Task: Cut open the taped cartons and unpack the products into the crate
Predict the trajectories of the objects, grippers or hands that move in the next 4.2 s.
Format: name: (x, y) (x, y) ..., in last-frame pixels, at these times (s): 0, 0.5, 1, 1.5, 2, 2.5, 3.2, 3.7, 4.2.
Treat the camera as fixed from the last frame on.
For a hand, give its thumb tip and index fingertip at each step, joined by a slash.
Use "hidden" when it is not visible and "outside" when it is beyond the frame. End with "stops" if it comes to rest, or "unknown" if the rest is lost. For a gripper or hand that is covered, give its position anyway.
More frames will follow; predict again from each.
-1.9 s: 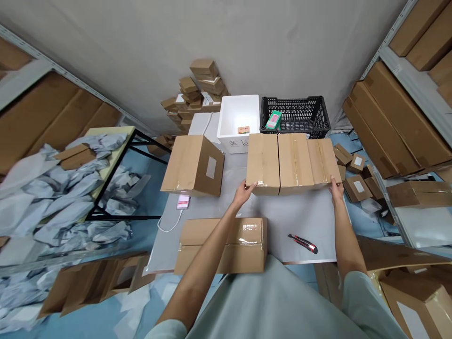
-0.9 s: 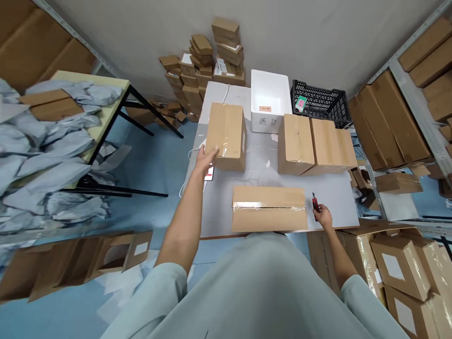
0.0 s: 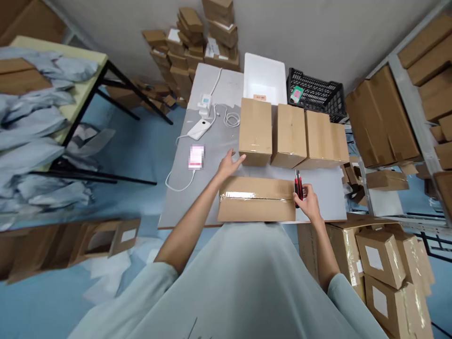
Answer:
long taped cardboard carton: (257, 200) (256, 198) (253, 199) (257, 198) (257, 199) (256, 201) (254, 201) (254, 202) (282, 200)
red and black utility knife: (299, 186) (242, 200) (204, 205) (194, 204) (212, 202) (293, 198) (308, 196) (304, 190) (303, 188)
left hand: (245, 156)/(235, 149) (225, 207)/(222, 193) (224, 208)/(223, 191) (223, 207)/(226, 190) (224, 209)/(225, 192) (228, 207)/(223, 191) (236, 196)/(222, 188) (215, 194)/(211, 192) (244, 187)/(245, 179)
right hand: (294, 193)/(299, 188) (258, 203)/(256, 194) (243, 199)/(234, 196) (239, 203)/(229, 201) (238, 202)/(235, 204) (306, 202)/(295, 202) (294, 196)/(299, 201) (293, 193)/(295, 197) (305, 189)/(312, 187)

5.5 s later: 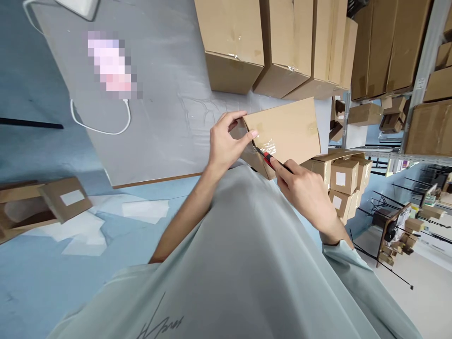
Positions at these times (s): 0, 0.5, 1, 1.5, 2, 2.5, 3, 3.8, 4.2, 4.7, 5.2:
long taped cardboard carton: (281, 137) (283, 135) (285, 134) (284, 136) (284, 134) (284, 134) (284, 133) (287, 127) (281, 126) (283, 124) (285, 123)
red and black utility knife: (272, 161) (284, 167) (279, 168) (277, 169) (277, 165) (274, 160) (276, 175) (325, 147) (316, 146) (313, 142) (313, 143)
left hand: (259, 132)/(248, 114) (258, 133)/(246, 112) (259, 134)/(245, 114) (258, 134)/(244, 113) (258, 134)/(245, 115) (258, 135)/(244, 116) (258, 134)/(244, 115) (314, 146)/(318, 132) (305, 145)/(311, 133) stops
right hand: (281, 174)/(268, 158) (289, 176)/(281, 161) (286, 177)/(277, 164) (284, 178)/(272, 165) (284, 172)/(274, 160) (283, 167)/(270, 157) (284, 182)/(272, 171) (325, 153)/(323, 146) (319, 153)/(316, 143) (313, 153)/(315, 140) (313, 153)/(314, 140)

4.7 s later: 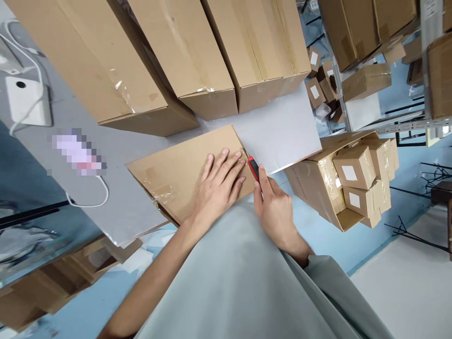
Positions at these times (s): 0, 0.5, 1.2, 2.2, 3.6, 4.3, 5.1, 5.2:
long taped cardboard carton: (191, 172) (192, 171) (192, 171) (206, 175) (198, 174) (174, 185) (176, 184) (179, 183)
red and black utility knife: (254, 169) (255, 170) (253, 168) (280, 195) (238, 152) (162, 197) (148, 204) (156, 198)
left hand: (242, 179)/(247, 159) (241, 179)/(247, 159) (242, 180)/(247, 159) (207, 184)/(195, 160) unknown
right hand: (257, 185)/(258, 166) (257, 184)/(257, 165) (258, 183)/(254, 164) (281, 202)/(282, 181) (230, 167)/(246, 157) (160, 204)/(167, 189) (157, 203)/(163, 194) (164, 197)/(170, 190)

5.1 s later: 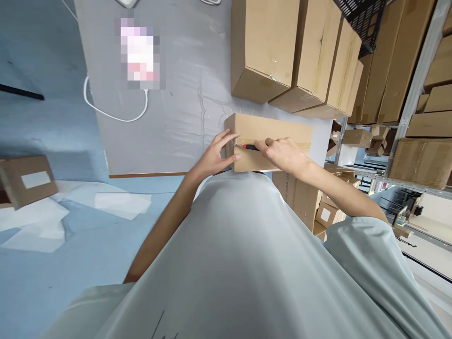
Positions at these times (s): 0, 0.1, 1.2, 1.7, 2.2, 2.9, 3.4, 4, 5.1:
long taped cardboard carton: (268, 143) (270, 143) (260, 144) (273, 145) (292, 143) (305, 141) stops
red and black utility knife: (250, 147) (256, 146) (294, 145) (321, 134) (324, 129) (294, 163) (289, 158) (301, 180) (323, 155)
left hand: (243, 156)/(239, 134) (243, 156)/(239, 134) (248, 138)/(229, 121) (232, 127)/(217, 119) (270, 127)/(264, 121) (291, 131)/(285, 116) (288, 132)/(286, 117) (290, 130)/(285, 117) (306, 119)/(303, 106)
right hand: (268, 149)/(260, 145) (272, 148)/(263, 145) (292, 143)/(292, 149) (321, 136)/(311, 141) (322, 140)/(326, 127) (298, 171)/(295, 153) (295, 170)/(293, 151) (312, 186)/(306, 169) (325, 161)/(329, 147)

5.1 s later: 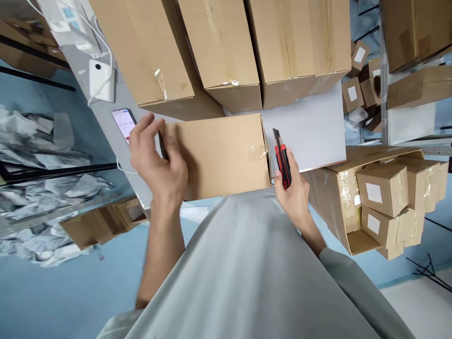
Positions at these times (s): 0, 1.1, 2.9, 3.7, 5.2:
long taped cardboard carton: (218, 156) (206, 157) (197, 162) (188, 167) (183, 174)
red and black utility knife: (282, 160) (269, 160) hidden (267, 162) (267, 162)
left hand: (177, 137)/(171, 119) (260, 154)/(265, 142) (180, 153)/(181, 163) (176, 177)/(168, 173) (178, 218)/(170, 213)
right hand: (276, 174)/(283, 147) (262, 190)/(268, 155) (253, 151)/(258, 139) (254, 148)/(247, 133) unknown

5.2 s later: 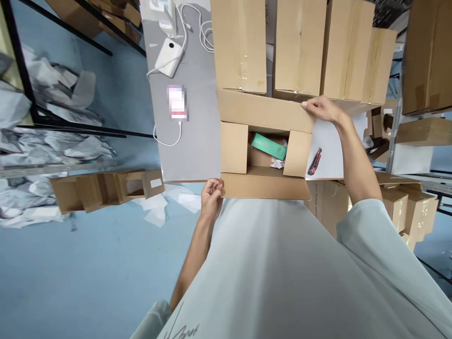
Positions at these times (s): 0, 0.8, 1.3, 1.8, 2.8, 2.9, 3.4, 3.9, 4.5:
long taped cardboard carton: (266, 151) (230, 144) stops
green and pink product box: (269, 146) (270, 140) (269, 146) (267, 151) (278, 162) (270, 160) (273, 134) (271, 134) (256, 128)
left hand: (226, 191)/(218, 186) (261, 157)/(268, 140) unknown

